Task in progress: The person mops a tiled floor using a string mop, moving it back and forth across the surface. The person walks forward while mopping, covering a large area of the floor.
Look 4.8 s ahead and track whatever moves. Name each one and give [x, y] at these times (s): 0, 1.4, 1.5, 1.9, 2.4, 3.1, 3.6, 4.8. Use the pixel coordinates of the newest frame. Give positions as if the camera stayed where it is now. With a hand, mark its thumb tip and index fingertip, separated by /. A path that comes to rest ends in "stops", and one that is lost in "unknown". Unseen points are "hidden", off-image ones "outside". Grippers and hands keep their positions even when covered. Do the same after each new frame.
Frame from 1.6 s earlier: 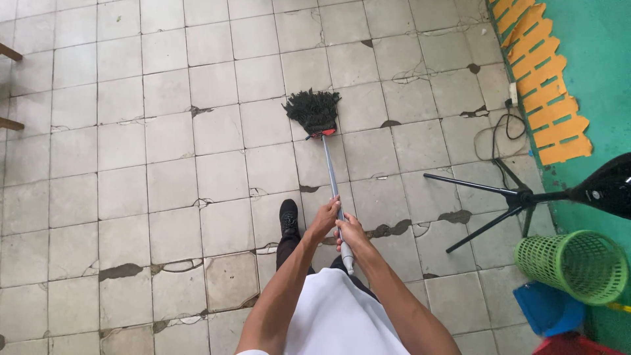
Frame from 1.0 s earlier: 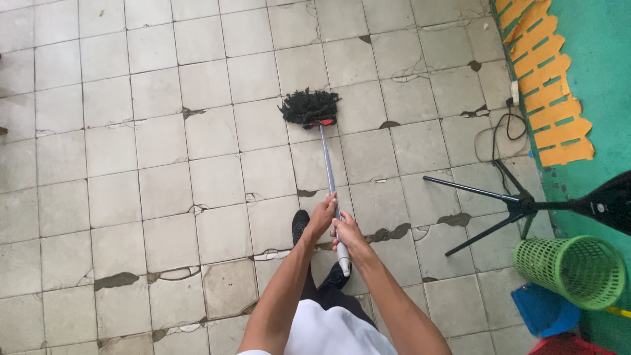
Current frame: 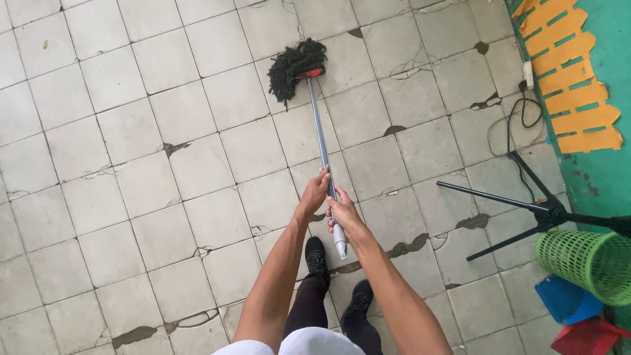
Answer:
black string mop with silver handle: [318, 128] [363, 229] [364, 229] [360, 195] [355, 131] [371, 160] [389, 205] [370, 118]
left hand: [329, 175]/[330, 165] [375, 265]/[373, 253] [375, 264]/[373, 252] [371, 239]/[369, 228] [362, 179]/[362, 170] [380, 200]/[377, 190] [399, 239]/[396, 228] [377, 168]/[377, 159]
right hand: [329, 198]/[334, 188] [380, 299]/[382, 284] [380, 299]/[383, 283] [375, 268]/[378, 255] [364, 203]/[369, 194] [384, 229]/[387, 217] [406, 270]/[406, 257] [383, 190]/[385, 182]

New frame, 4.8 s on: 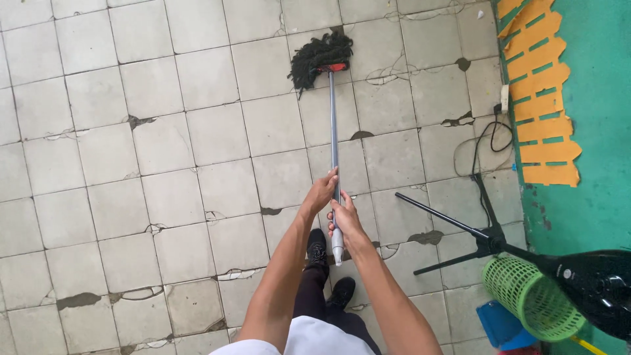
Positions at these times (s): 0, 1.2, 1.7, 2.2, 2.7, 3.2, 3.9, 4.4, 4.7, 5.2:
black string mop with silver handle: [333, 124] [355, 237] [357, 274] [356, 317] [366, 348] outside outside [353, 302] [346, 284] [359, 319]
left hand: [336, 177]/[339, 167] [364, 277]/[363, 265] [368, 312]/[368, 298] outside/[369, 342] outside outside outside [363, 337]/[362, 320] [354, 325]/[356, 307] outside/[369, 339]
right hand: [332, 201]/[340, 193] [364, 314]/[370, 295] [368, 349]/[373, 328] outside outside outside outside outside outside/[361, 344] outside

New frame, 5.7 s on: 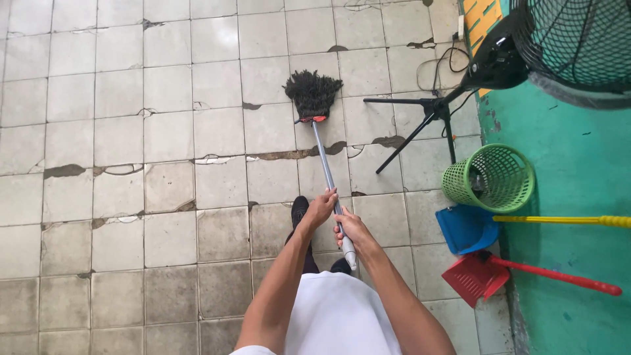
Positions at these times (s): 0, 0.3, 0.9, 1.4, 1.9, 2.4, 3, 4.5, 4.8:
black string mop with silver handle: [323, 158] [323, 171] [324, 169] [313, 120] [305, 76] [313, 101] [339, 166] [319, 73] [315, 80]
left hand: [338, 195]/[338, 189] [338, 206]/[338, 200] [336, 202]/[337, 197] [323, 162]/[325, 159] [315, 124]/[317, 121] [324, 149]/[327, 144] [350, 200]/[350, 194] [327, 123]/[331, 119] [323, 131]/[331, 128]
right hand: [333, 216]/[341, 206] [336, 231]/[343, 219] [335, 226]/[341, 216] [319, 180]/[327, 173] [308, 137]/[319, 132] [318, 165]/[328, 160] [346, 224]/[354, 214] [320, 126]/[328, 122] [315, 139]/[325, 134]

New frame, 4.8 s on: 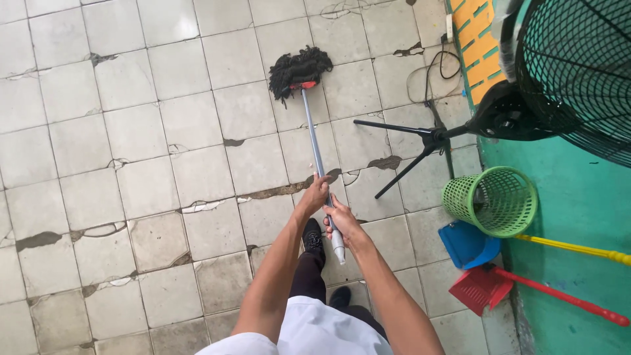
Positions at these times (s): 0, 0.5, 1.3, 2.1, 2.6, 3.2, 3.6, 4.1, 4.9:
black string mop with silver handle: [314, 135] [312, 198] [311, 242] [270, 161] [267, 159] [280, 213] [287, 235] [280, 224] [257, 166]
left hand: [327, 183]/[333, 177] [329, 235]/[335, 231] [334, 269]/[338, 264] [291, 201]/[299, 198] [284, 201]/[292, 198] [297, 252]/[305, 246] [302, 269]/[308, 262] [296, 261]/[301, 254] [269, 208]/[278, 204]
right hand: [323, 207]/[331, 194] [331, 271]/[336, 253] [339, 315]/[342, 293] [288, 231]/[295, 216] [279, 230]/[288, 216] [294, 286]/[303, 268] [297, 308]/[307, 288] [291, 298]/[299, 280] [257, 237]/[271, 224]

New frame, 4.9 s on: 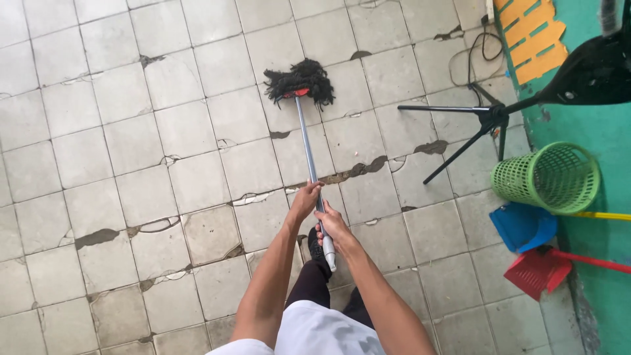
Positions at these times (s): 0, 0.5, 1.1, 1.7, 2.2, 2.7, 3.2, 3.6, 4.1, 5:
black string mop with silver handle: [307, 143] [319, 176] [334, 234] [323, 220] [295, 159] [291, 141] [308, 187] [319, 229] [318, 233] [297, 190]
left hand: [319, 185]/[326, 181] [334, 215]/[340, 211] [351, 262]/[354, 256] [342, 252]/[345, 246] [315, 201]/[321, 196] [307, 180]/[314, 175] [322, 223]/[328, 218] [335, 262]/[340, 257] [335, 265]/[341, 259] [318, 216]/[322, 210]
right hand: [315, 211]/[324, 200] [329, 250]/[340, 230] [351, 311]/[358, 282] [344, 287]/[350, 271] [314, 230]/[321, 217] [301, 206]/[311, 194] [316, 254]/[328, 238] [331, 296]/[341, 276] [335, 299]/[343, 280] [321, 251]/[329, 234]

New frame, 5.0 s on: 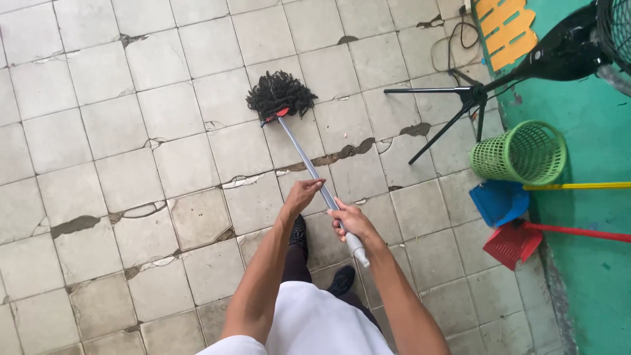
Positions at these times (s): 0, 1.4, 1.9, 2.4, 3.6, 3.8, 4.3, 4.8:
black string mop with silver handle: [304, 157] [312, 190] [309, 177] [325, 219] [317, 217] [312, 201] [311, 198] [342, 222]
left hand: [324, 183]/[326, 178] [327, 227]/[325, 215] [322, 214]/[322, 203] [338, 253]/[336, 241] [331, 246]/[329, 235] [326, 231]/[325, 221] [328, 233]/[327, 222] [352, 251]/[349, 239]
right hand: [329, 212]/[335, 199] [334, 254]/[336, 244] [326, 244]/[330, 234] [346, 290]/[348, 276] [338, 286]/[340, 273] [330, 267]/[334, 255] [333, 267]/[336, 254] [360, 287]/[361, 271]

